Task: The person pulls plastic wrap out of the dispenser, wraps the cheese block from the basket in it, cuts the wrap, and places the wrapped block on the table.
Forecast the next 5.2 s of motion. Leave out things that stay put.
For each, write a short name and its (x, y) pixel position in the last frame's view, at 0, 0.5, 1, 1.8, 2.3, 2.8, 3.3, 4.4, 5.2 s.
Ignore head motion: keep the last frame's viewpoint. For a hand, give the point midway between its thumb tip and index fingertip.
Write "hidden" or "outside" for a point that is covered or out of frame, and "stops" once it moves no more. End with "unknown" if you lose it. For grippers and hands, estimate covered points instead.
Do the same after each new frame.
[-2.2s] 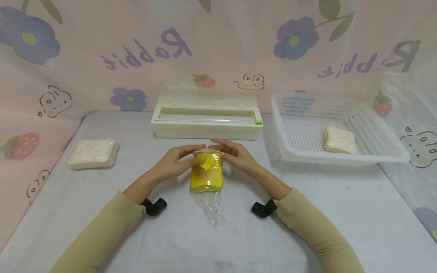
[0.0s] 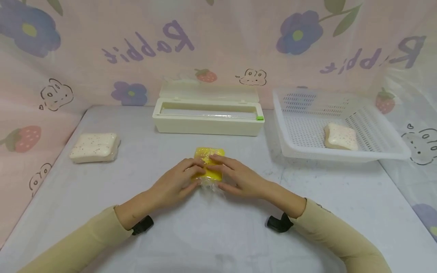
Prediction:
left hand: (204, 179) (204, 177) (207, 182) (200, 171) (201, 167) (203, 170) (207, 180) (210, 178) (197, 158)
right hand: (215, 177) (218, 182) (218, 177) (220, 172) (219, 162) (218, 173) (219, 177) (220, 156) (223, 152)

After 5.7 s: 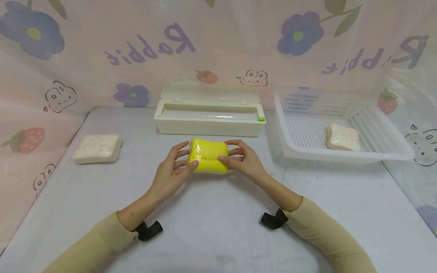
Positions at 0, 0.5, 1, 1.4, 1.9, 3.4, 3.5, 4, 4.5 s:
yellow cheese block in plastic wrap: (208, 156) (192, 152) (173, 152) (152, 152) (136, 147) stops
left hand: (194, 152) (177, 150) (161, 151) (139, 149) (122, 146) (155, 135) (159, 133) (171, 120) (175, 113)
right hand: (224, 151) (209, 152) (191, 153) (169, 150) (153, 145) (190, 139) (197, 137) (231, 125) (246, 118)

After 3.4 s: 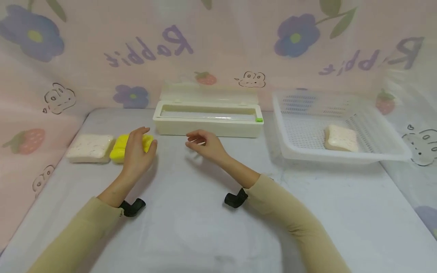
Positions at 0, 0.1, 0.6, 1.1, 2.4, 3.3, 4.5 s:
clear plastic wrap sheet: hidden hidden hidden hidden (208, 116) (208, 109) (207, 95)
left hand: (153, 136) (157, 133) (169, 120) (174, 114) (172, 111) (169, 97) (158, 63)
right hand: (188, 140) (195, 137) (228, 125) (244, 119) (247, 115) (252, 98) (259, 67)

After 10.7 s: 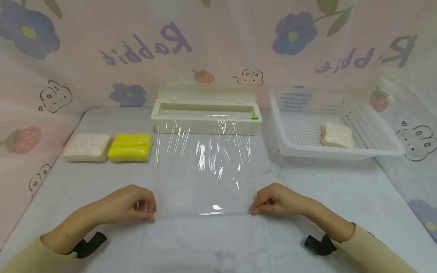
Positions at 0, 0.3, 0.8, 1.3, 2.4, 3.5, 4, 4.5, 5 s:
left hand: (153, 219) (150, 221) (153, 220) (153, 217) (159, 192) (161, 200) stops
right hand: (256, 214) (259, 213) (256, 212) (260, 209) (286, 171) (333, 116) (346, 112) (348, 119) (342, 130)

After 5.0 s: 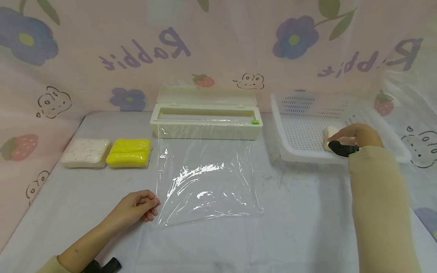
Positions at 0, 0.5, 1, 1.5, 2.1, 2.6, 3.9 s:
white speckled cheese block: (339, 140) (327, 127) (314, 114) (294, 107) (258, 119) (231, 139) (207, 175)

